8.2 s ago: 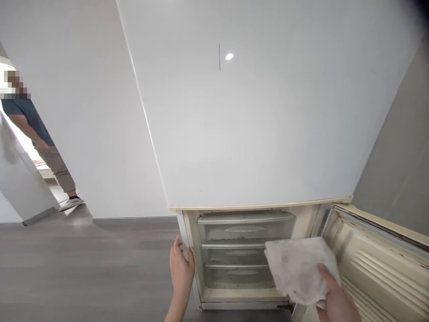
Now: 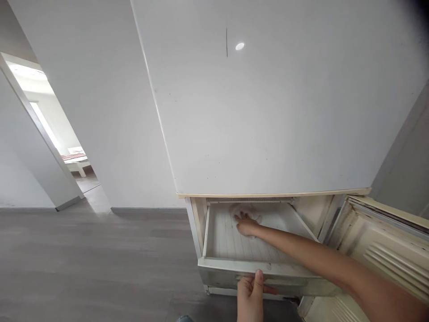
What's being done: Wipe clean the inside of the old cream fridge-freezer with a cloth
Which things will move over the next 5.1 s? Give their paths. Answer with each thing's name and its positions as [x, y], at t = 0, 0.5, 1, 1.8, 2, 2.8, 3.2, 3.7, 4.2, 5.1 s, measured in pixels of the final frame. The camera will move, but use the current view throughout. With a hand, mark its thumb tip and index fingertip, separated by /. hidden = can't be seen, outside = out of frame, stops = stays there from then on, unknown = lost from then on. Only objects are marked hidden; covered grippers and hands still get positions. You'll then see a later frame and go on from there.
white cleaning cloth: [244, 217] [231, 237] [268, 229] [221, 239] [229, 243] [228, 251] [227, 257] [257, 257] [311, 259] [281, 261]
left hand: [261, 270]/[272, 282] [260, 269]/[273, 280] [260, 268]/[275, 276] [259, 268]/[274, 278] [258, 268]/[273, 275] [261, 268]/[273, 274] [260, 268]/[272, 273] [259, 268]/[273, 274] [261, 264]/[274, 279] [259, 301]/[260, 306]
right hand: [238, 226]/[236, 216] [226, 245]/[222, 226] [262, 231]/[259, 216] [229, 257]/[212, 246] [240, 258]/[221, 250] unknown

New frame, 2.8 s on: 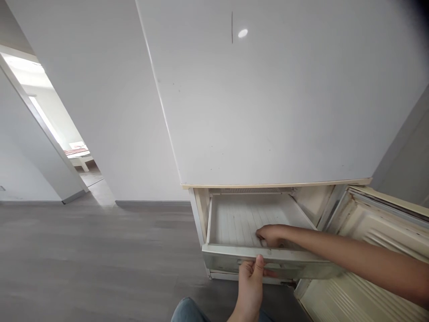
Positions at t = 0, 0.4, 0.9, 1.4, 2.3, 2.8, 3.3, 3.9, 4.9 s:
white cleaning cloth: [230, 238] [229, 243] [258, 243] [309, 245] [280, 246] [238, 243] [234, 221] [281, 221] [289, 204]
translucent plastic freezer drawer: [261, 236] [261, 237] [261, 236] [260, 237] [263, 235] [265, 237] [263, 224] [260, 221] [252, 210]
left hand: [261, 252]/[272, 258] [260, 252]/[272, 257] [260, 252]/[272, 258] [261, 249]/[273, 262] [259, 281]/[259, 285] [209, 264]/[198, 256] [211, 240]/[205, 236] [211, 234]/[207, 231] [214, 212]/[215, 226]

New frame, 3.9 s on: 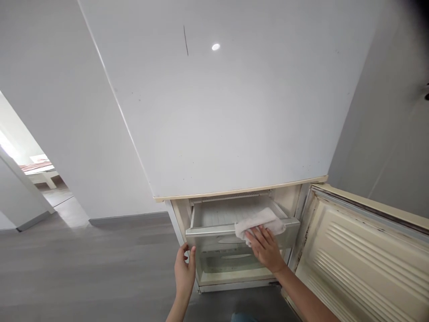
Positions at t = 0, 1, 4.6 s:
white cleaning cloth: [259, 224] [266, 207] hidden
translucent plastic freezer drawer: [241, 226] [235, 215] [235, 215]
left hand: [193, 247]/[189, 244] [195, 223]/[197, 237] [227, 230]/[228, 236]
right hand: [251, 239]/[244, 233] [253, 214]/[263, 202] unknown

